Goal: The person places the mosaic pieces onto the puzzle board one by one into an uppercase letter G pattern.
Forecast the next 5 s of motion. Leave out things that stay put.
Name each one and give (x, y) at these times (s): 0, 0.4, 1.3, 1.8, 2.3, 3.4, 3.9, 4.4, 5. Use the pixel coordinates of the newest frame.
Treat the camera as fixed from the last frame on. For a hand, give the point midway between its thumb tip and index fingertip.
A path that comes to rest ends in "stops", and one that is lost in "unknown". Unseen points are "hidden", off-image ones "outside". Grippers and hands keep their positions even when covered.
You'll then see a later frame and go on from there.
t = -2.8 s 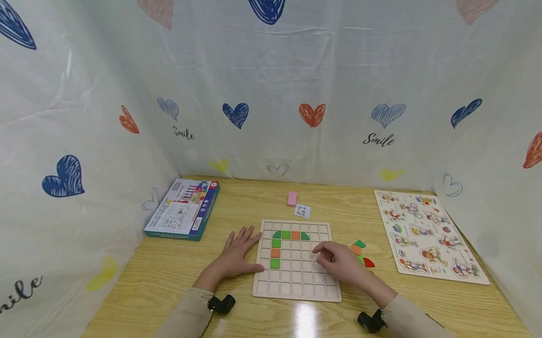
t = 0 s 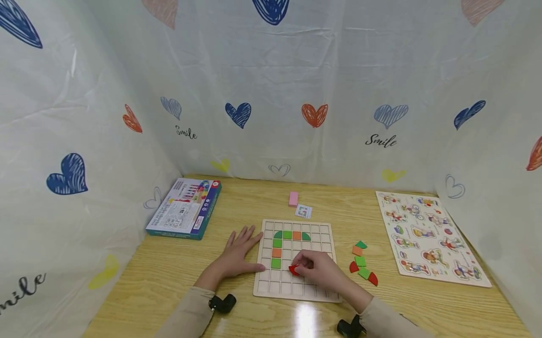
red quarter-circle tile: (293, 269) (276, 273) stops
light green square tile: (361, 261) (361, 261) (361, 261) (361, 261) (361, 261) (359, 260) (360, 260) (359, 257) (320, 266)
right hand: (291, 271) (274, 275) (273, 278) (274, 277) (280, 275) (356, 262) (358, 264) (358, 258) (318, 265)

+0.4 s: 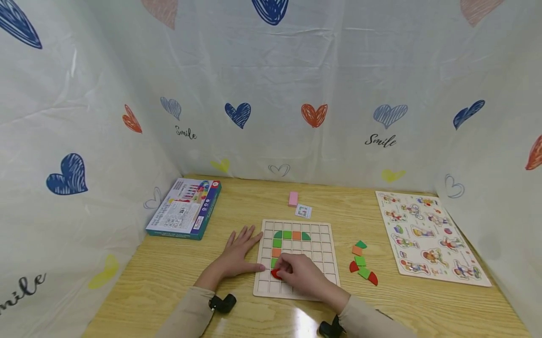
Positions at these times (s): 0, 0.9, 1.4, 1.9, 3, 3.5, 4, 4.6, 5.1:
light green square tile: (361, 261) (361, 261) (361, 261) (361, 261) (359, 260) (360, 260) (359, 257) (319, 266) (289, 276)
right hand: (274, 275) (273, 278) (274, 277) (280, 275) (356, 262) (357, 264) (358, 257) (317, 265) (287, 276)

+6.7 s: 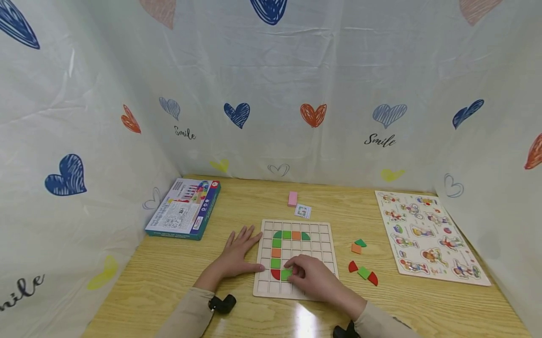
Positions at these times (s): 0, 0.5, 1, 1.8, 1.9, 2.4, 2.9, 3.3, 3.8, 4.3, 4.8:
orange square tile: (357, 249) (357, 249) (357, 250) (355, 250) (354, 251) (345, 251) (321, 265) (302, 275) (297, 277) stops
right hand: (284, 276) (314, 265) (351, 253) (353, 254) (352, 254) (344, 252) (318, 264) (299, 276) (294, 280) (295, 278) (325, 257)

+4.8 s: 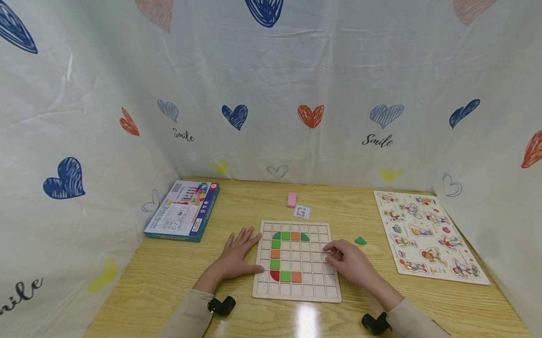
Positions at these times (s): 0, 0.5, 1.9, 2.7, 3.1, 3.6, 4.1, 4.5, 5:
dark green quarter-circle tile: (360, 240) (360, 241) (348, 241) (312, 273) (306, 276) stops
right hand: (324, 257) (352, 242) (348, 242) (311, 273) (304, 278) (303, 281) (305, 279) (326, 271) (354, 271)

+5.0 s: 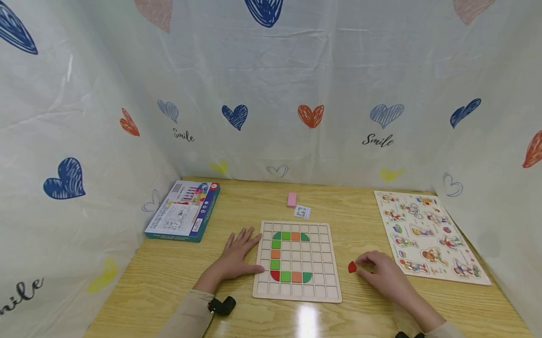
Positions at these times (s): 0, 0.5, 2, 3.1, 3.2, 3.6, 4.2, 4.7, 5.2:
light green square tile: (363, 271) (363, 270) (330, 264) (307, 266) stops
right hand: (355, 271) (360, 274) (326, 265) (303, 268) (303, 269) (303, 268) (333, 261) (347, 272) (350, 272)

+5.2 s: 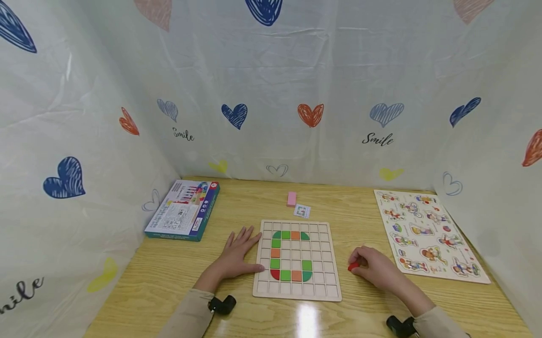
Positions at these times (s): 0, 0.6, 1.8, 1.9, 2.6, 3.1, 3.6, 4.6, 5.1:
red quarter-circle tile: (353, 266) (347, 260) (306, 253) stops
red quarter-circle tile: (373, 277) (373, 277) (373, 277) (373, 277) (373, 277) (373, 277) (373, 277) (367, 269) (354, 263)
right hand: (350, 271) (344, 259) (304, 253) (303, 254) (302, 258) (316, 254) (350, 260) (362, 276) (352, 266)

